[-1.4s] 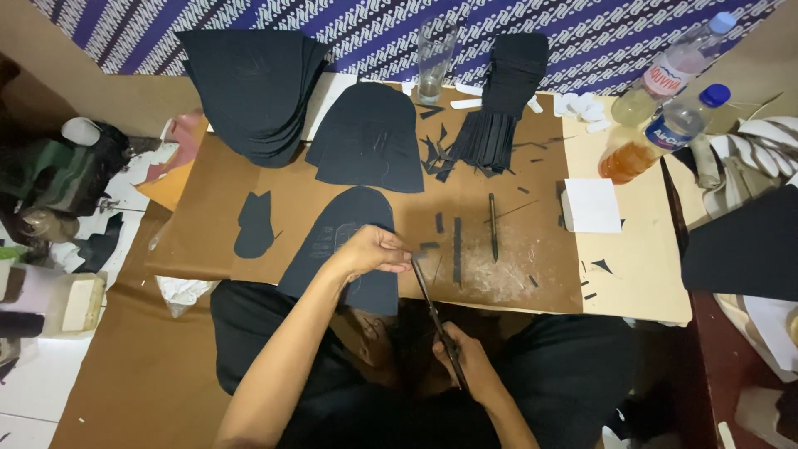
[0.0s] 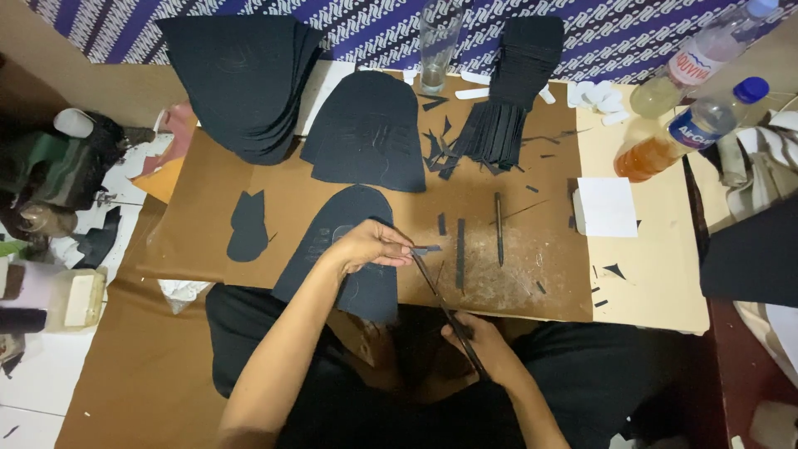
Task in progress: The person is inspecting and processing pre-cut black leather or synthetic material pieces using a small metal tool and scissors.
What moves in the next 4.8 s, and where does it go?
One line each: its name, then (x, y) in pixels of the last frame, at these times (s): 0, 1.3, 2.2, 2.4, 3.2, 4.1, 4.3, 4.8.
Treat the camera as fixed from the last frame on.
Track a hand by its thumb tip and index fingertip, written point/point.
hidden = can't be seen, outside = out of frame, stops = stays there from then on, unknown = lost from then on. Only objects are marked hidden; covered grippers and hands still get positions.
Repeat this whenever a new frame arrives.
black metal scissors: (450, 317) (537, 253) stops
black rounded panel with traced pattern: (340, 252) (340, 252) (354, 262) (344, 265) stops
short black strip: (407, 251) (396, 317) (391, 256) (386, 251) (378, 253) stops
left hand: (409, 254)/(413, 248) (404, 320)/(405, 321) (335, 271)/(304, 254) (351, 272)/(348, 251) (370, 285)/(379, 258) stops
right hand: (439, 326)/(449, 338) (445, 295)/(457, 288) (399, 263)/(398, 255) (393, 256)/(395, 248) (384, 258)/(387, 255) (390, 264)/(390, 254) (391, 274)/(385, 258) (395, 276)/(385, 255)

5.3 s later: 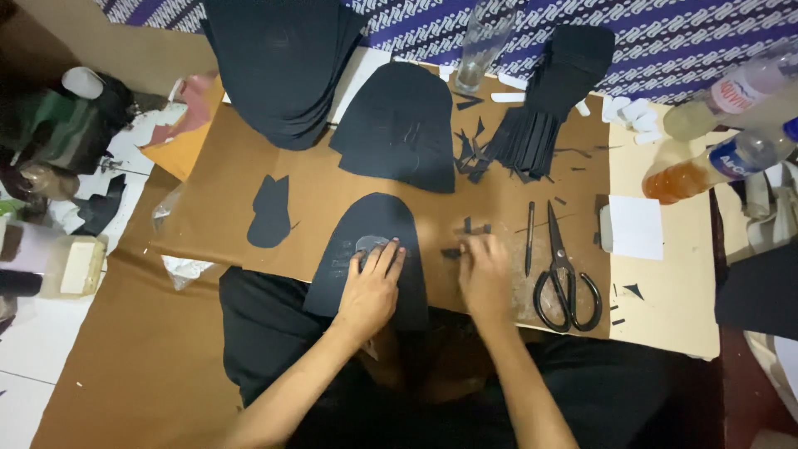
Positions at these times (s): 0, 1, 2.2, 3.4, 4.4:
short black strip: (448, 256) (457, 254) (405, 257) stops
left hand: (391, 284)/(403, 254) (388, 286)/(397, 267) (391, 291)/(402, 266) (391, 294)/(402, 265) (404, 296)/(401, 270)
right hand: (460, 261)/(457, 250) (452, 251)/(455, 245) (413, 270)/(413, 264) (418, 296)/(411, 273) (456, 261)/(462, 258)

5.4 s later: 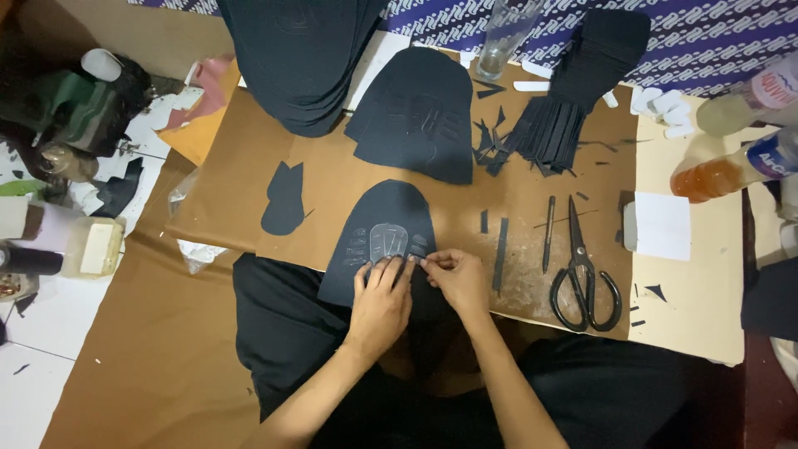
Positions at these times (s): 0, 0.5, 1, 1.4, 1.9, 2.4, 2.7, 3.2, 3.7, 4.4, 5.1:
short black strip: (484, 221) (484, 221) (484, 221) (484, 221) (484, 221) (444, 265) (424, 267) stops
left hand: (407, 287)/(415, 259) (406, 292)/(414, 260) (406, 292)/(415, 261) (408, 291)/(412, 259) (413, 290)/(411, 255) (412, 299)/(417, 273) (409, 299)/(417, 273) (411, 308)/(417, 273) (412, 308)/(418, 272) (412, 312)/(418, 276) (413, 305)/(417, 278)
right hand: (425, 266)/(426, 260) (424, 266)/(428, 262) (433, 289)/(422, 266) (437, 289)/(427, 271) (482, 219)/(487, 211) (444, 266)/(447, 257) (430, 271)/(435, 266) (429, 269)/(434, 267) (429, 267)/(436, 266) (441, 292)/(430, 268) (437, 287)/(432, 257)

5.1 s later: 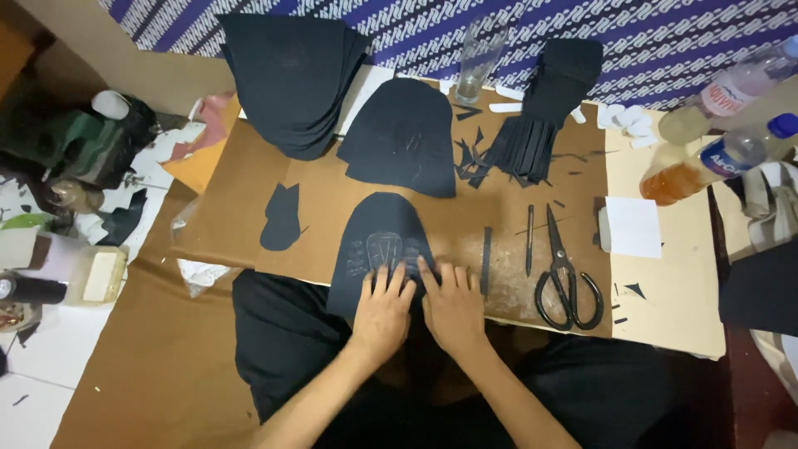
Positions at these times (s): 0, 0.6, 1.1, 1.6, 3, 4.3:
left hand: (406, 311)/(408, 284) (403, 271)/(415, 240) (399, 261)/(413, 238) (406, 260)/(411, 236) (418, 292)/(423, 258) (476, 268)/(475, 262)
right hand: (428, 292)/(421, 263) (431, 267)/(423, 243) (434, 263)/(422, 239) (433, 263)/(419, 238) (424, 308)/(420, 279) (510, 284)/(522, 283)

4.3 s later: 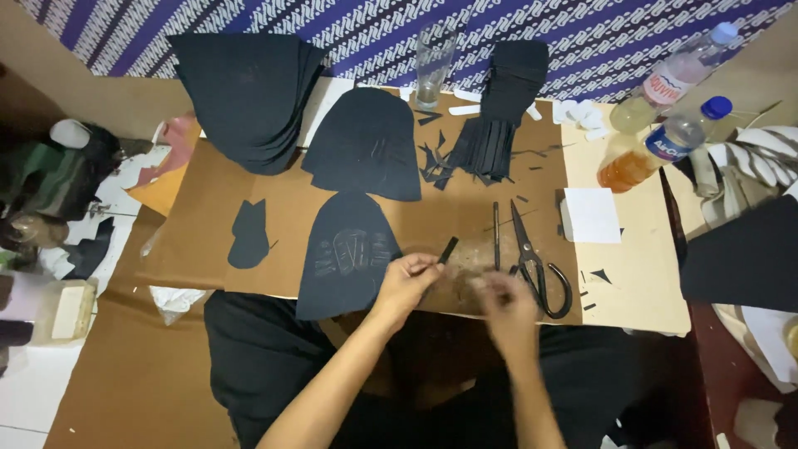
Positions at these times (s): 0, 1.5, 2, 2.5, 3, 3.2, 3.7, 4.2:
black metal scissors: (530, 258) (460, 319) (462, 318) (471, 323) (489, 302) (462, 317) (439, 322) (442, 319)
long black strip: (439, 264) (426, 260) (428, 259) (423, 262) (439, 273) (420, 256) (419, 254) (415, 252)
left hand: (445, 268)/(443, 262) (432, 255)/(434, 262) (432, 255)/(434, 261) (421, 265)/(428, 254) (429, 276)/(433, 273) (421, 260)/(422, 259) (418, 256)/(420, 260) (413, 254)/(416, 260)
right hand: (478, 281)/(490, 279) (452, 338)/(465, 356) (453, 333)/(460, 353) (458, 334)/(465, 355) (477, 314)/(467, 319) (453, 335)/(448, 343) (436, 337)/(436, 357) (433, 338)/(444, 352)

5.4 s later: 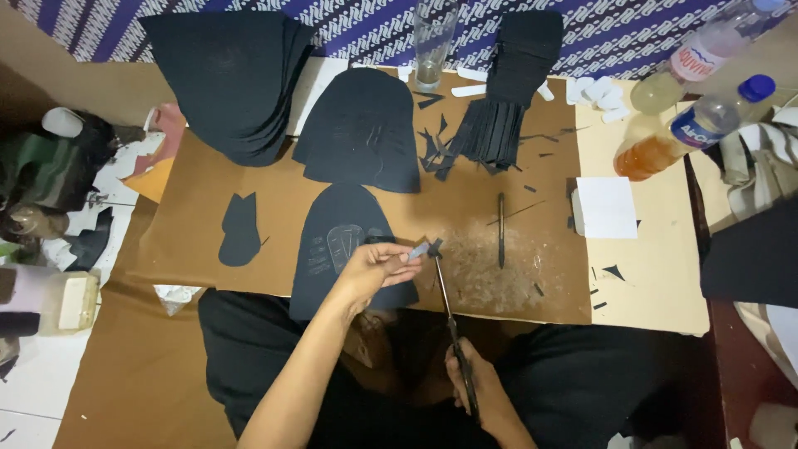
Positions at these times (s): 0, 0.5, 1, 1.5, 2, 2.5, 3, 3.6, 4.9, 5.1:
black metal scissors: (454, 332) (437, 329) (434, 325) (436, 324) (500, 283) (539, 256) stops
long black strip: (407, 256) (413, 264) (410, 263) (406, 259) (399, 272) (387, 278) (392, 311) (427, 314) (403, 292) (398, 285)
left hand: (411, 256)/(417, 251) (414, 262)/(418, 264) (408, 261)/(412, 265) (409, 255)/(414, 264) (391, 270)/(399, 268) (384, 286)/(388, 279) (393, 311)/(392, 317) (320, 229)/(306, 226) (317, 288)/(292, 294) (328, 295)/(315, 299)
right hand: (446, 352)/(445, 369) (429, 350)/(432, 365) (424, 345)/(433, 363) (426, 337)/(430, 358) (489, 307)/(506, 296) (532, 279)/(558, 264) (396, 318)/(390, 309) (429, 320)/(431, 318) (405, 297)/(408, 290) (402, 289)/(405, 283)

